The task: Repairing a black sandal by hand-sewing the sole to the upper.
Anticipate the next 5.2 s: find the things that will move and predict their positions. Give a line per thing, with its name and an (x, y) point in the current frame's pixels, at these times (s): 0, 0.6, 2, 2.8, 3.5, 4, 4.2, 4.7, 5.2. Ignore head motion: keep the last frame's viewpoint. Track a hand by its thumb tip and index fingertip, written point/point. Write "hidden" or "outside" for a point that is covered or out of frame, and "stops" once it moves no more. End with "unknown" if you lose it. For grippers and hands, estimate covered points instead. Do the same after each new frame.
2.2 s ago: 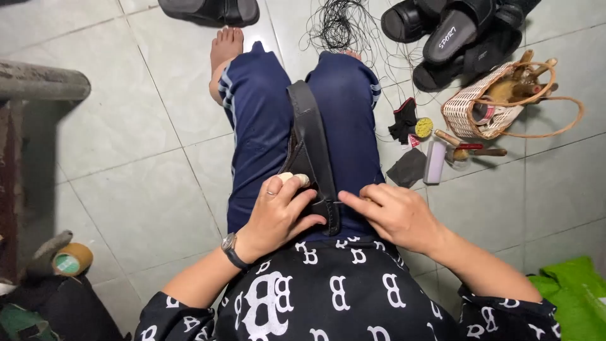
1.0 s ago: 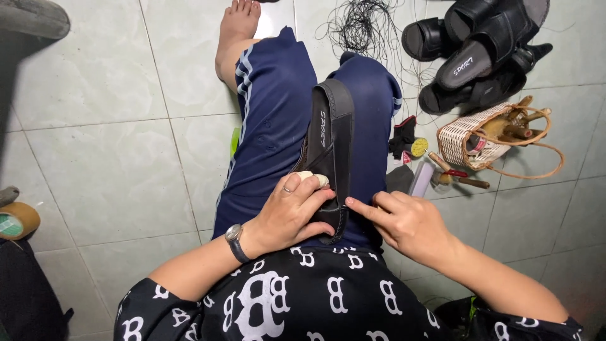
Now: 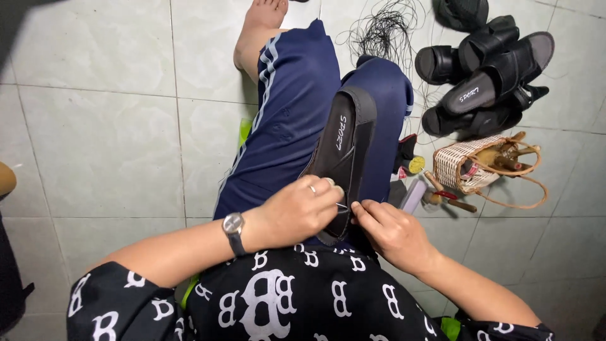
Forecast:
black cross-strap sandal: (343, 161) (340, 165) (353, 171) (353, 171) (353, 160) (346, 163) (341, 166) (348, 161) (352, 164)
wooden-handled sewing awl: (354, 210) (349, 214) hidden (379, 211) (377, 209) (356, 204) stops
black stitching thread: hidden (331, 207) (253, 184) (350, 215) (351, 201) (302, 187) (283, 182) (316, 194) (350, 206)
left hand: (343, 214)/(335, 209) (323, 208)/(326, 194) (155, 149)/(178, 112) (335, 200)/(347, 183) (343, 235)/(346, 222) (344, 217)/(338, 196) (234, 155)/(238, 137) (350, 211)/(344, 213) (339, 208)/(348, 207)
right hand: (361, 218)/(354, 206) (347, 222)/(345, 207) (586, 192)/(580, 171) (369, 204)/(355, 190) (382, 211)/(361, 198) (362, 203)/(362, 203) (362, 210)/(365, 204) (371, 209)/(363, 203) (368, 210)/(361, 205)

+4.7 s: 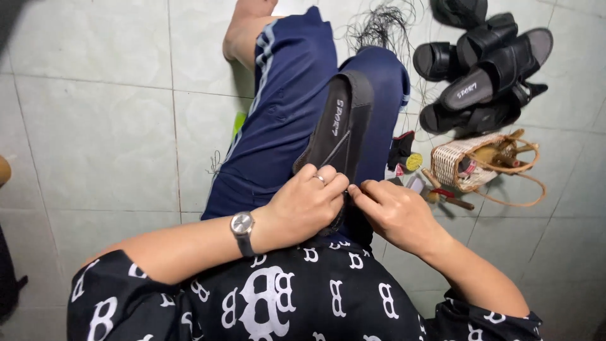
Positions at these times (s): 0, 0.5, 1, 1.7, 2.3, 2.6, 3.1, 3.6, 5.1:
wooden-handled sewing awl: (350, 194) (351, 195) (374, 200) (386, 218) (378, 222) (376, 215) (372, 202) (369, 189) (347, 188)
black stitching thread: (307, 181) (340, 193) (333, 194) (324, 201) (357, 217) (339, 208) (215, 129) (330, 198) hidden
left hand: (340, 198)/(334, 201) (329, 195)/(339, 194) (329, 197)/(334, 182) (301, 210)/(307, 191) (302, 218)/(303, 193) (336, 236)/(341, 202) (172, 94)/(142, 106) (326, 218)/(327, 229) (341, 206)/(331, 174)
right hand: (362, 198)/(354, 192) (359, 200)/(353, 194) (388, 209)/(364, 190) (382, 224)/(387, 222) (359, 226)/(355, 225) (353, 215)/(344, 214) (544, 217)/(562, 204) (365, 190)/(355, 173) (357, 193)/(351, 184)

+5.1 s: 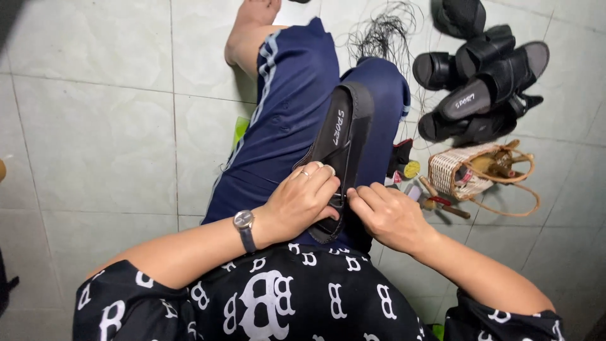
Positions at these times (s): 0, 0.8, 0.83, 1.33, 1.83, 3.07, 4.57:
wooden-handled sewing awl: (348, 197) (350, 197) (350, 197) (351, 197) (391, 216) (405, 201) (376, 199)
black stitching thread: hidden hidden hidden (335, 198) (333, 207) (329, 209) hidden
left hand: (343, 215)/(333, 184) (347, 220)/(339, 219) (349, 223)/(342, 222) (333, 202)/(334, 190) (317, 204)/(324, 179) (287, 186)/(280, 158) (332, 173)/(349, 160)
right hand: (358, 203)/(352, 194) (366, 201)/(359, 197) (366, 201)/(360, 197) (363, 204)/(350, 190) (383, 225)/(373, 195) (399, 203)/(407, 174) (378, 207)/(362, 192)

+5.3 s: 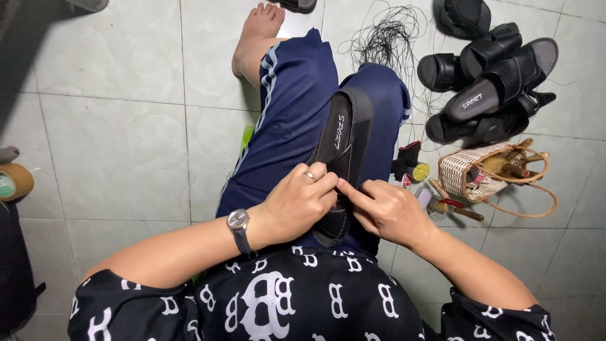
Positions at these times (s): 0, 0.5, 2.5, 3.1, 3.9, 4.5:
wooden-handled sewing awl: hidden hidden hidden (379, 204) (393, 239) (367, 197)
black stitching thread: hidden (334, 205) (196, 142) (374, 222) hidden hidden
left hand: (340, 195)/(328, 196) (325, 201)/(332, 198) (94, 121)/(78, 70) (354, 208)/(368, 221) (335, 225)/(335, 230) (307, 186)/(311, 159)
right hand: (359, 202)/(341, 183) (359, 202)/(341, 185) (576, 162)/(582, 141) (380, 202)/(369, 185) (367, 249)/(356, 223) (376, 201)/(360, 191)

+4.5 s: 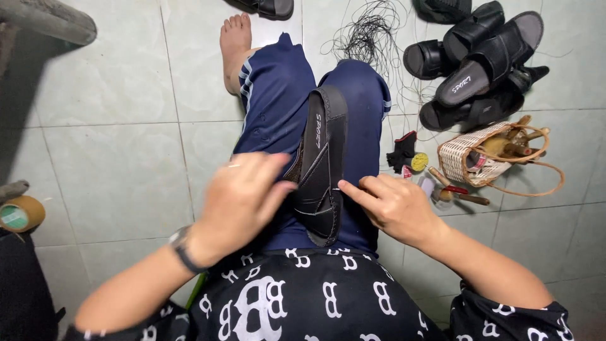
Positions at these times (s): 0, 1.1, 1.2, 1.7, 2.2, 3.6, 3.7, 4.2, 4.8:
black cross-strap sandal: (321, 166) (322, 153) (322, 158) (322, 159) (319, 165) stops
wooden-handled sewing awl: (352, 190) (336, 189) (334, 189) (368, 194) (371, 207) (398, 184) (449, 161) (368, 198) (355, 185)
black stitching thread: hidden hidden (319, 191) (320, 203) (329, 206) (313, 211) (307, 209) (321, 213) (322, 211)
left hand: (289, 186)/(290, 159) (328, 211)/(328, 211) (317, 202)/(325, 200) (317, 196)/(317, 175) (281, 210)/(277, 166) (286, 200)/(273, 201) (237, 166)/(242, 178) (292, 201)/(275, 203) (309, 190)/(311, 202)
right hand: (361, 194)/(345, 185) (347, 190)/(341, 186) (346, 193)/(339, 186) (373, 198)/(348, 183) (353, 208)/(342, 211) (385, 179)/(382, 190) (442, 169)/(472, 148) (349, 200)/(342, 175) (347, 179)/(339, 174)

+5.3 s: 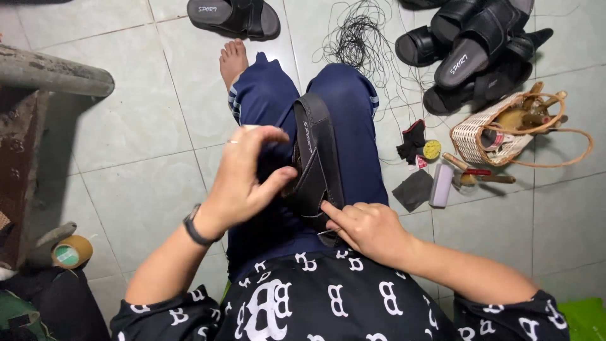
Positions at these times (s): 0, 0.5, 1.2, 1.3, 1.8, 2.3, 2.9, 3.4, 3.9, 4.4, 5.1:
black cross-strap sandal: (315, 169) (317, 163) (314, 168) (314, 168) (318, 163) (321, 155) (353, 149) (316, 164) (314, 171) stops
wooden-handled sewing awl: (369, 200) (389, 215) (366, 185) (363, 184) (363, 182) hidden hidden hidden hidden (381, 182) (369, 200)
black stitching thread: hidden hidden (272, 176) (309, 215) (261, 169) hidden hidden (302, 161) (306, 184) (342, 186) (315, 215)
left hand: (295, 173)/(286, 135) (312, 205)/(308, 142) (192, 140)/(172, 118) (296, 205)/(279, 158) (326, 202)/(311, 166) (325, 215)/(315, 164) (335, 194)/(323, 195) (290, 156)/(298, 159) (307, 188)/(314, 183) (300, 186)/(306, 189) (291, 212)/(285, 200)
right hand: (331, 223)/(323, 205) (327, 235)/(315, 203) (357, 191)/(340, 178) (366, 180)/(335, 179) (363, 188)/(339, 179) (355, 197)/(347, 185) (383, 193)/(380, 199) (347, 187)/(336, 178) (347, 192)/(334, 184) (384, 194)/(357, 172) (349, 212)/(347, 188)

